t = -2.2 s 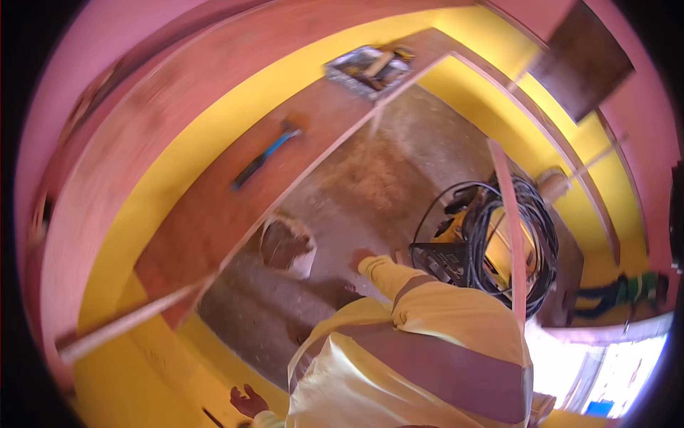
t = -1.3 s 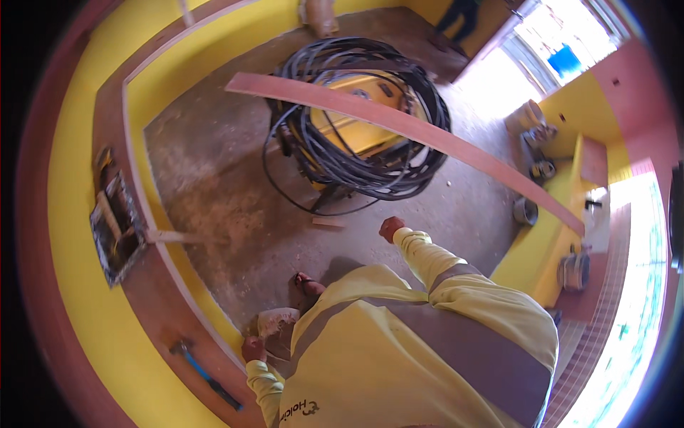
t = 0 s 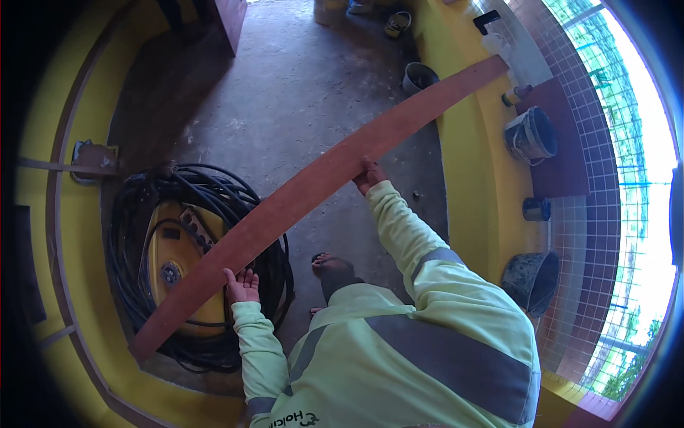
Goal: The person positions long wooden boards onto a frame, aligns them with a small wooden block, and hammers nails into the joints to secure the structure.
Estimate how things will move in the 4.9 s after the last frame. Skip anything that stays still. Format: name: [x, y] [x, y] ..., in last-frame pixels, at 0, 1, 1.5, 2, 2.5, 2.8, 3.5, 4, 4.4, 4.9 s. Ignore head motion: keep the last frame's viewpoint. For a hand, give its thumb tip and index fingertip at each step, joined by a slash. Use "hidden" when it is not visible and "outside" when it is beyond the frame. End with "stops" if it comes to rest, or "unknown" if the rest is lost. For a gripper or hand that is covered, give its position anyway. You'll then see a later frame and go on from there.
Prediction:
long reddish plywood board: [305, 190] [99, 161] hidden outside outside outside [480, 413] [481, 427] outside outside
left hand: [224, 270]/[236, 267] [131, 388]/[116, 398] unknown
right hand: [365, 158]/[359, 151] [102, 304]/[75, 276] unknown

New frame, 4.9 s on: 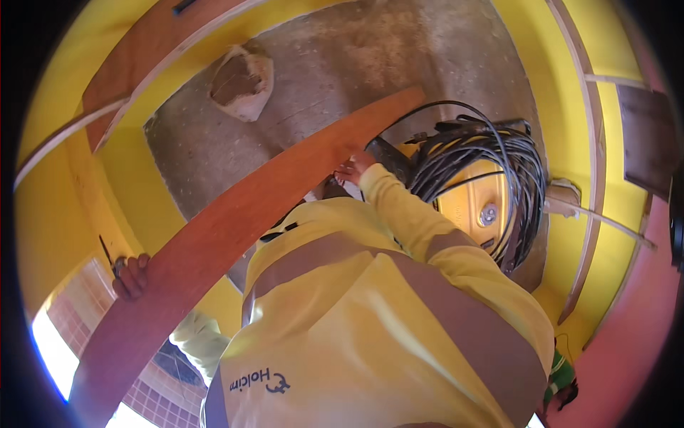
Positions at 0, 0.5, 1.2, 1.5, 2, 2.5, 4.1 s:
long reddish plywood board: [227, 225] [256, 180] [367, 26] [358, 4] [377, 0] [310, 68] [289, 61]
left hand: [145, 257]/[142, 260] [96, 304]/[109, 307] [47, 235]/[70, 207] [84, 162]/[104, 137] [190, 78]/[215, 55] [261, 61]/[287, 26] [239, 106]/[246, 79]
right hand: [348, 144]/[343, 152] [348, 123]/[346, 116] [482, 26]/[476, 12] outside outside outside outside

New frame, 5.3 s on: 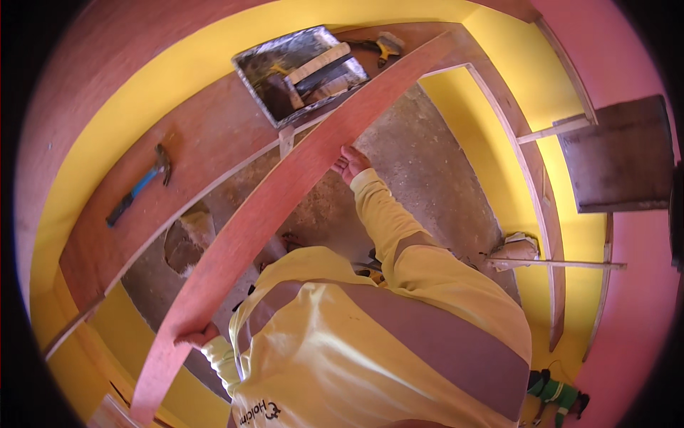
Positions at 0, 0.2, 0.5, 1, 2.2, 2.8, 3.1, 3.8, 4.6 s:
long reddish plywood board: [267, 209] [275, 197] [276, 194] [276, 203] [223, 267] [209, 256] [211, 250] [226, 235] [218, 210]
left hand: [177, 344]/[177, 311] [175, 345]/[175, 313] [168, 348]/[168, 320] [150, 349]/[157, 331] [159, 325]/[160, 311] [163, 314]/[166, 307] [170, 302]/[171, 294] [179, 284]/[180, 275] [166, 247]/[168, 248]
right hand: [349, 147]/[344, 144] [347, 144]/[340, 144] [354, 134]/[344, 136] [383, 114]/[365, 112] [370, 136]/[359, 135] [382, 112]/[378, 111] [391, 115]/[383, 114] [398, 116]/[390, 122] [371, 113]/[367, 120]

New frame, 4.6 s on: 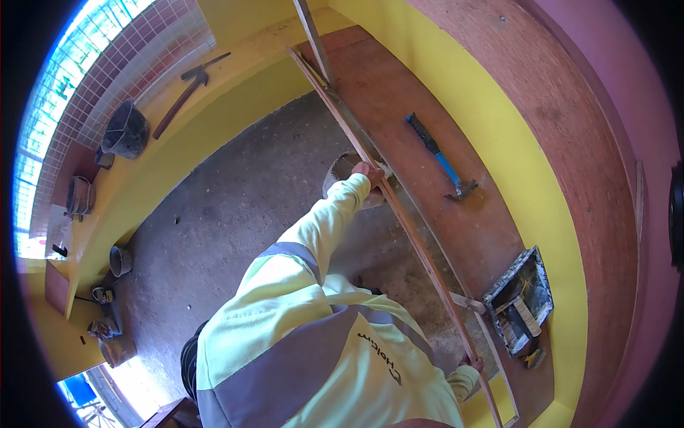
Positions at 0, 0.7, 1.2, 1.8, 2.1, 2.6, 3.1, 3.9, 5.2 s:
long reddish plywood board: [411, 235] [415, 220] [413, 227] [449, 287] [442, 286] [433, 278] [429, 273] [481, 291] [467, 246]
left hand: [382, 179]/[379, 179] [393, 172]/[381, 169] [400, 180]/[374, 159] [398, 175]/[374, 156] [395, 173]/[378, 158] [383, 172]/[374, 163] [381, 175]/[380, 173] [401, 181]/[407, 185] [440, 209]/[440, 212]
right hand: [484, 358]/[476, 355] [488, 346]/[482, 344] [488, 342]/[481, 342] [474, 332]/[470, 336] [461, 333]/[464, 334] [462, 334]/[463, 335] [464, 339]/[462, 338] [509, 359]/[511, 355] [521, 328]/[516, 333]

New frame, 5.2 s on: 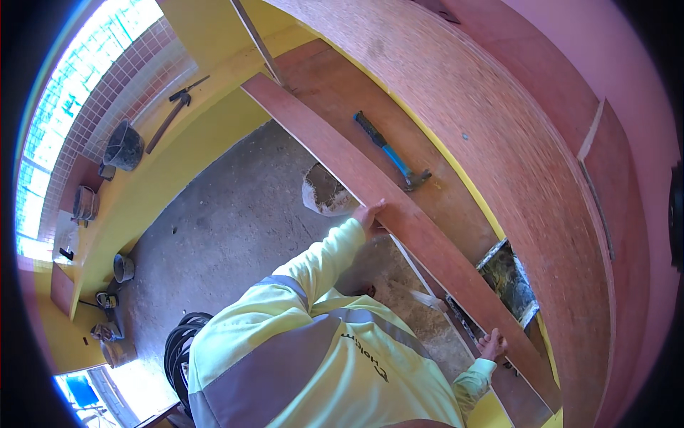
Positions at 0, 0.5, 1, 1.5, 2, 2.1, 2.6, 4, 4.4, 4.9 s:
long reddish plywood board: [422, 238] [418, 216] stops
wooden-handled claw hammer: [168, 120] [168, 120] [173, 117] [177, 110] [236, 189] [272, 215] [400, 307] [401, 324] [401, 327] [395, 335]
pale wooden stick: [427, 301] [427, 301] [427, 301] [427, 301] [427, 301] [427, 301] [427, 301] [418, 300] [420, 299] [400, 312]
left hand: [385, 200]/[389, 204] [298, 194]/[299, 202] [168, 141]/[165, 132] [203, 172]/[201, 165] [229, 223]/[228, 220] [250, 236]/[249, 230] [373, 299]/[376, 291] [379, 337]/[371, 330] [377, 339]/[373, 329] [366, 344]/[365, 333]
right hand: [498, 328]/[493, 334] [417, 286]/[418, 286] [341, 306]/[345, 310] [317, 287]/[328, 290] [348, 308]/[352, 308] [360, 315]/[365, 316] [385, 347]/[396, 340] [409, 301]/[421, 295] [408, 302]/[410, 300] [412, 327]/[421, 307]

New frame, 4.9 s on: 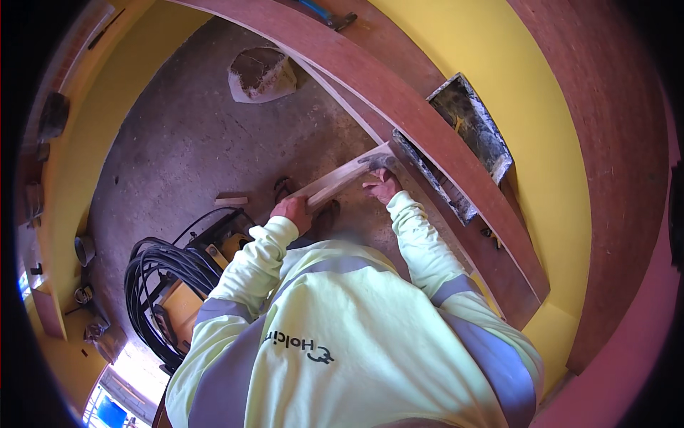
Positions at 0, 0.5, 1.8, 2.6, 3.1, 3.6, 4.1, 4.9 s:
wooden-handled claw hammer: [337, 185] [313, 204] [321, 190] [326, 213] [280, 181] [226, 177] [179, 188] [196, 318]
pale wooden stick: [344, 172] [331, 181] [333, 163] [337, 167] [324, 162] [287, 150] [194, 119] hidden
left hand: [310, 215]/[307, 201] [281, 234]/[279, 224] [297, 204]/[297, 195] [299, 215]/[301, 207] [270, 215]/[265, 208] [226, 213]/[219, 209] [193, 218]/[190, 216] [210, 302]/[219, 302]
right hand: [363, 188]/[369, 166] [365, 169]/[354, 158] [366, 163]/[369, 160] [368, 167]/[372, 163] [334, 164]/[344, 151] [296, 146]/[302, 139] [199, 101]/[204, 95] unknown

